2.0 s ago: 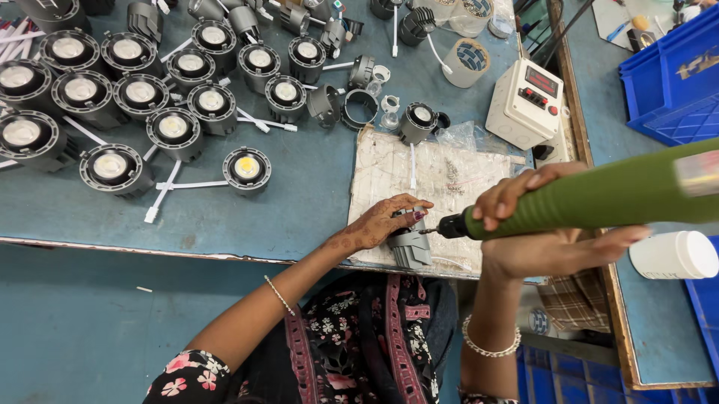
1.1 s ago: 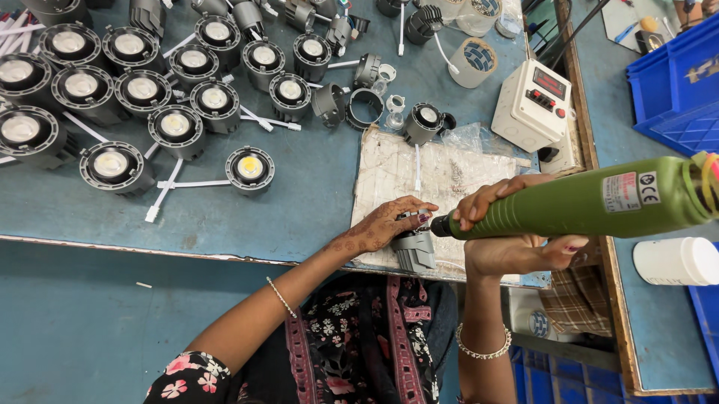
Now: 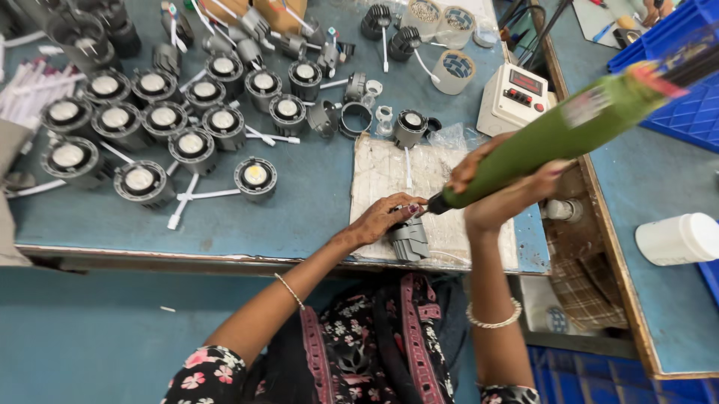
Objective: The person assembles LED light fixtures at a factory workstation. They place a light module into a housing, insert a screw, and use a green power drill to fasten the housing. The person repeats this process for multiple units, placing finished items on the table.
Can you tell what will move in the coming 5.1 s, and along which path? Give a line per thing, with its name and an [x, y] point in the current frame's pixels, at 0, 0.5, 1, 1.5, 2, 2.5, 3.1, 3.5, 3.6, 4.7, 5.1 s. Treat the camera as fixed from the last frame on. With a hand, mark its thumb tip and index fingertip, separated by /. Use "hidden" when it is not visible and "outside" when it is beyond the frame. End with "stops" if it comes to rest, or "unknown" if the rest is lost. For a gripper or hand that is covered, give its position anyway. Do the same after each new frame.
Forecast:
green electric screwdriver: [550, 137] [660, 129] stops
gray light fixture with collar and white cable: [408, 236] [400, 233] [431, 225] [420, 244] [411, 250] [399, 257] [400, 231] [401, 220] [400, 222] [396, 226] [395, 225]
left hand: [414, 208]/[424, 204] [408, 209]/[417, 203] [422, 230]/[428, 161] [424, 295]/[424, 206] [413, 258]/[414, 180] [416, 243]/[425, 226] [408, 268]/[407, 197] [412, 231]/[408, 183] [409, 213]/[405, 178] [401, 206]/[404, 194] [401, 206]/[405, 195]
right hand: [558, 179]/[489, 154] [482, 219]/[572, 209] [432, 245]/[437, 220] [444, 256]/[412, 233] [436, 258]/[400, 249] [431, 261]/[392, 263] [424, 244]/[395, 240] [468, 195]/[468, 191] [464, 189]/[466, 187] [448, 185]/[450, 182] [445, 183]/[448, 179]

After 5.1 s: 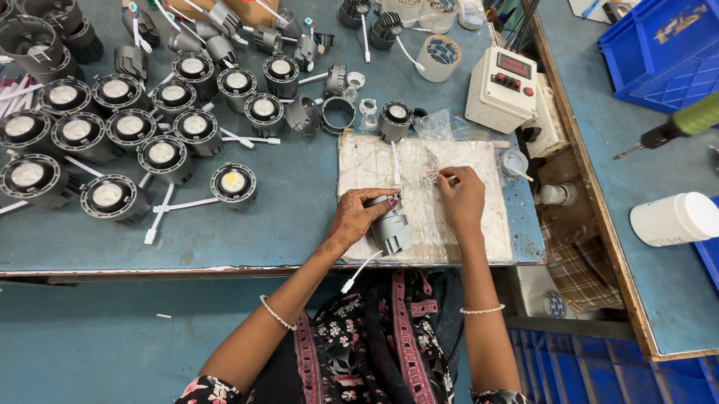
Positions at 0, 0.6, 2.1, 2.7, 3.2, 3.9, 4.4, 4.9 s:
green electric screwdriver: [697, 118] [697, 118] [697, 118] [697, 118] [604, 126] [525, 141] [518, 136] [505, 148]
small metal screw: hidden [440, 185] [392, 208] hidden hidden hidden hidden hidden
right hand: [438, 177]/[441, 173] [442, 186]/[446, 182] [404, 223]/[398, 207] [645, 122]/[652, 117] outside/[591, 141] [551, 197]/[492, 143] [547, 192]/[489, 138] [530, 195]/[471, 150]

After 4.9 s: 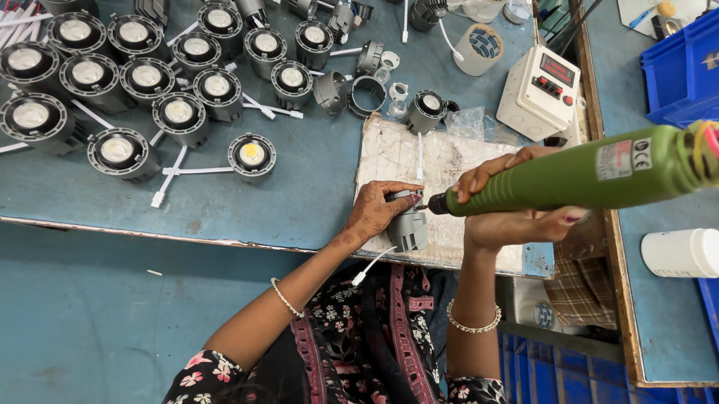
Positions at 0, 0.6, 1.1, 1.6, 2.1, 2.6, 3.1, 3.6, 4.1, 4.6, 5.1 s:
green electric screwdriver: [567, 176] [546, 178] [556, 163] [546, 165] [542, 170] [539, 160] [523, 144] [506, 136] [501, 141] [498, 132] [507, 113]
gray light fixture with collar and white cable: [407, 223] [406, 225] [406, 225] [409, 224] [409, 225] [410, 227] [405, 225] [420, 221] stops
left hand: [416, 201]/[420, 189] [417, 201]/[420, 190] [417, 202]/[420, 191] [414, 261]/[418, 188] [414, 257]/[418, 189] [413, 260]/[420, 191] [412, 257]/[413, 189] [424, 259]/[429, 188] [428, 259]/[433, 188] [430, 255]/[433, 182] [425, 254]/[428, 182]
right hand: [576, 227]/[514, 165] [554, 223]/[492, 169] [570, 216]/[508, 155] [562, 208]/[504, 160] [564, 215]/[496, 166] [568, 216]/[502, 166] [563, 163]/[497, 149] [533, 107]/[478, 159] [533, 116]/[467, 178] [529, 113]/[476, 163] [542, 106]/[502, 122]

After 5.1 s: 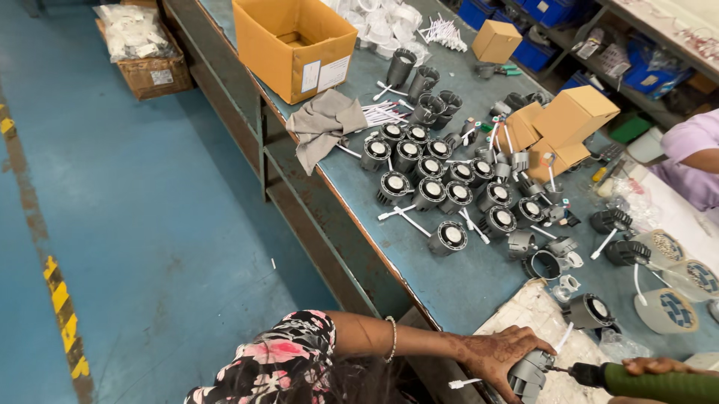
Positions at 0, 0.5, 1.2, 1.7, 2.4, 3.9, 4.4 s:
green electric screwdriver: [668, 386] outside outside outside stops
gray light fixture with collar and white cable: [530, 374] [509, 356] [529, 393] [529, 380] [518, 385] [510, 359] [526, 379]
left hand: outside/[554, 354] [507, 390]/[527, 336] outside/[536, 378] outside/[520, 360] [525, 403]/[541, 363] [514, 357]/[511, 344] [519, 361]/[517, 364]

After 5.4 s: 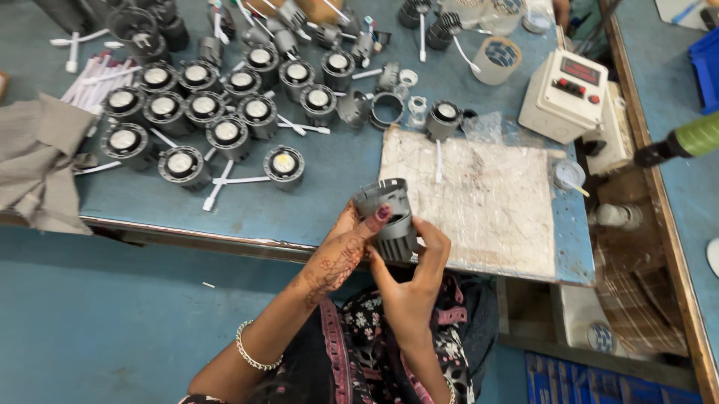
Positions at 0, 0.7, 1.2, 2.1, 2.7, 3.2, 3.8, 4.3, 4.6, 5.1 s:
gray light fixture with collar and white cable: [388, 220] outside outside outside outside outside stops
round gray LED module with yellow center: [284, 166] [284, 166] [284, 166] [284, 166] [284, 166] [284, 166] [284, 166] [284, 166] [284, 166] [300, 167]
left hand: [382, 209]/[386, 195] outside outside outside outside outside [182, 345]/[271, 251] outside/[213, 366] outside/[172, 399] [276, 219]/[245, 150]
right hand: [373, 251]/[416, 218] [377, 185]/[395, 168] [390, 199]/[398, 192] [387, 195]/[389, 193] [384, 192]/[385, 192] [387, 188]/[388, 186] [381, 173]/[382, 174] [378, 169]/[380, 171] [361, 175]/[367, 170] [292, 187]/[309, 148]

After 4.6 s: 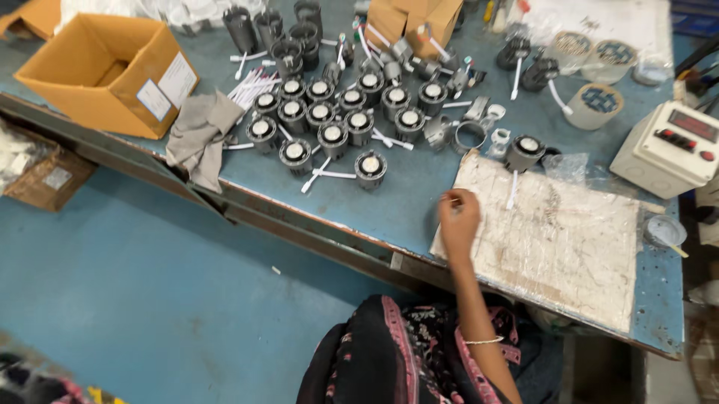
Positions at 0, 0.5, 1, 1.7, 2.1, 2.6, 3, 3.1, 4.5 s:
round gray LED module with yellow center: [371, 168] [386, 180] [499, 223] [480, 230] [478, 227] [482, 239] stops
dark gray housing ring: [469, 137] [469, 137] [469, 137] [469, 137] [469, 137] [485, 140] [523, 174] [515, 195] [494, 220]
left hand: [220, 381]/[282, 305] [365, 211]/[353, 155] [483, 248]/[488, 201] [487, 246]/[474, 193] [483, 247]/[470, 196] [471, 256]/[486, 205] [476, 243]/[479, 196] [482, 232]/[477, 188] [480, 257]/[477, 194]
right hand: [436, 196]/[443, 193] [376, 194]/[397, 165] [495, 230]/[513, 211] [477, 239]/[493, 222] [527, 168]/[532, 165] [501, 132]/[505, 131] [524, 177]/[532, 170] [520, 191]/[529, 185] [483, 246]/[508, 205]

